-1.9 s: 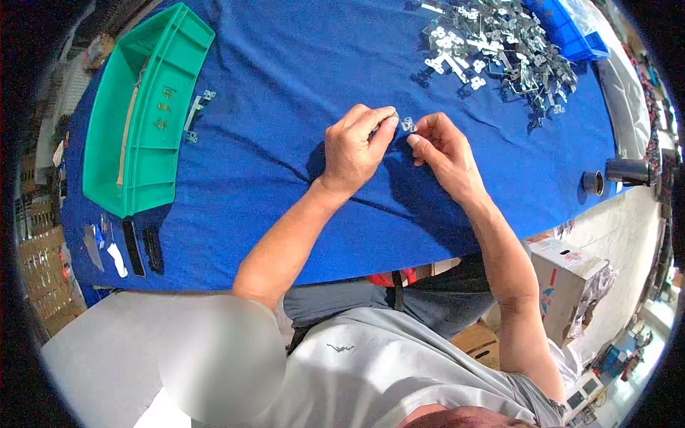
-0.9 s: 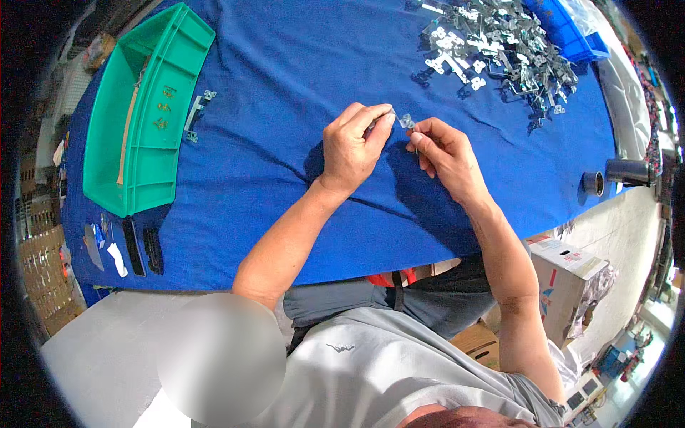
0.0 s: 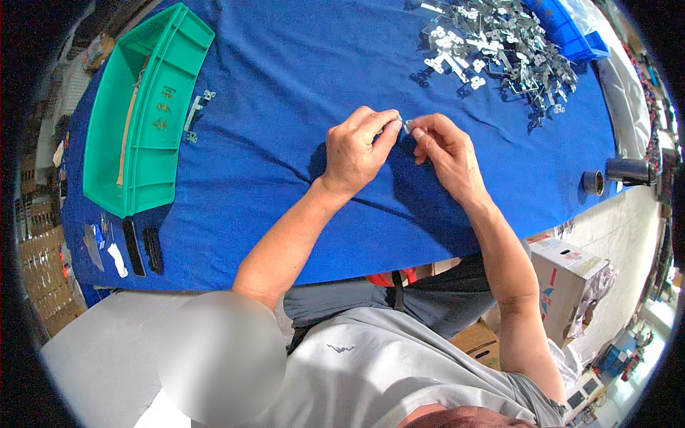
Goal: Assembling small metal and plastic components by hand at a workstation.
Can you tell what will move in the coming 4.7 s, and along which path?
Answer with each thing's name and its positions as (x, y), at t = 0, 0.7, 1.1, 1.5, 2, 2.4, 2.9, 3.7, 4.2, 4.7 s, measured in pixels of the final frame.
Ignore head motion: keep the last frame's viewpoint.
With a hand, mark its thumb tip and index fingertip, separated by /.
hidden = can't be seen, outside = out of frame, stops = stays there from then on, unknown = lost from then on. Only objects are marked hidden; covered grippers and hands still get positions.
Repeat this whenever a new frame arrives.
left hand: (395, 124)/(394, 117) (389, 118)/(388, 109) (388, 116)/(387, 107) (391, 119)/(390, 112) (396, 125)/(394, 117) (395, 124)/(394, 113) (393, 121)/(396, 104) (384, 118)/(393, 107) (382, 117)/(391, 108) (397, 124)/(401, 108)
right hand: (416, 134)/(413, 130) (420, 129)/(416, 133) (413, 136)/(409, 142) (414, 138)/(418, 133) (411, 140)/(415, 129) (427, 130)/(428, 122) (421, 129)/(422, 124) (416, 133)/(417, 130) stops

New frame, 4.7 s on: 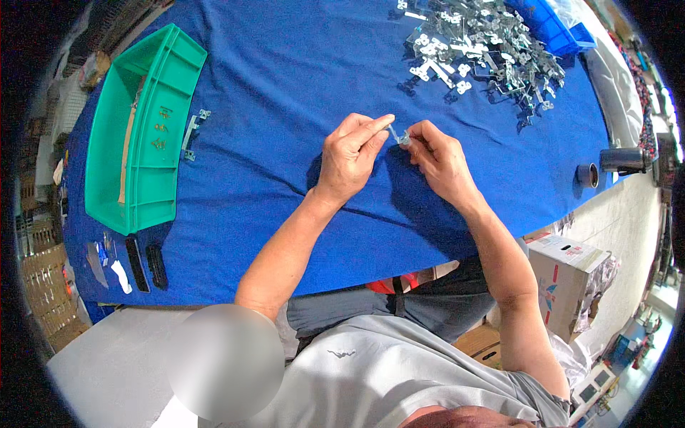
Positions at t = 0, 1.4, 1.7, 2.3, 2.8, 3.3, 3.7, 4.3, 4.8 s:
left hand: (387, 133)/(390, 118) (378, 126)/(377, 122) (388, 134)/(388, 123) (395, 140)/(394, 131) (377, 124)/(377, 123) (379, 126)/(378, 124) (388, 133)/(387, 123) (391, 137)/(390, 128) (380, 128)/(380, 121)
right hand: (409, 144)/(408, 139) (406, 142)/(398, 140) (408, 143)/(403, 138) (421, 125)/(411, 127) (406, 141)/(401, 144) (405, 142)/(401, 145) (407, 140)/(402, 139) (422, 125)/(413, 128) (406, 141)/(399, 146)

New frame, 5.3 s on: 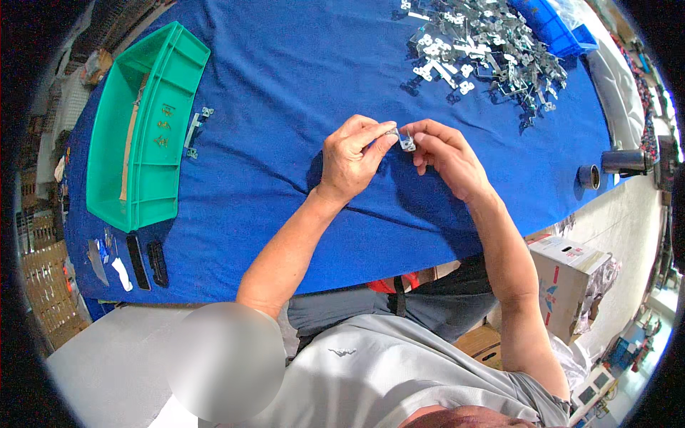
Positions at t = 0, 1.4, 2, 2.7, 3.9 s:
bent silver metal bracket: (400, 136) (398, 133) (404, 141) (391, 129) (390, 126)
thin metal needle tool: hidden hidden (424, 139) hidden (407, 152)
left hand: (394, 139)/(393, 126) (392, 134)/(390, 122) (397, 140)/(395, 127) (386, 128)/(383, 121) (383, 125)/(380, 120)
right hand: (414, 135)/(404, 137) (411, 140)/(407, 141) (425, 123)/(417, 126) (407, 144)/(405, 148) (407, 140)/(399, 148)

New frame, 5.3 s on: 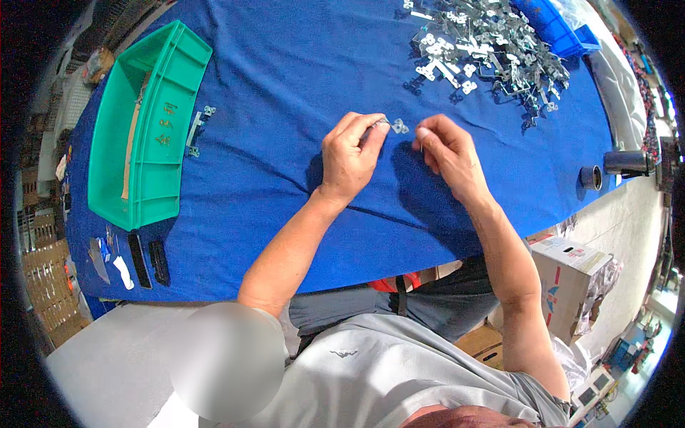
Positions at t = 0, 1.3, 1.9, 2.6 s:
right hand: (422, 129)/(419, 133) (422, 129)/(423, 126) (408, 144)/(401, 143) (410, 142)/(410, 136)

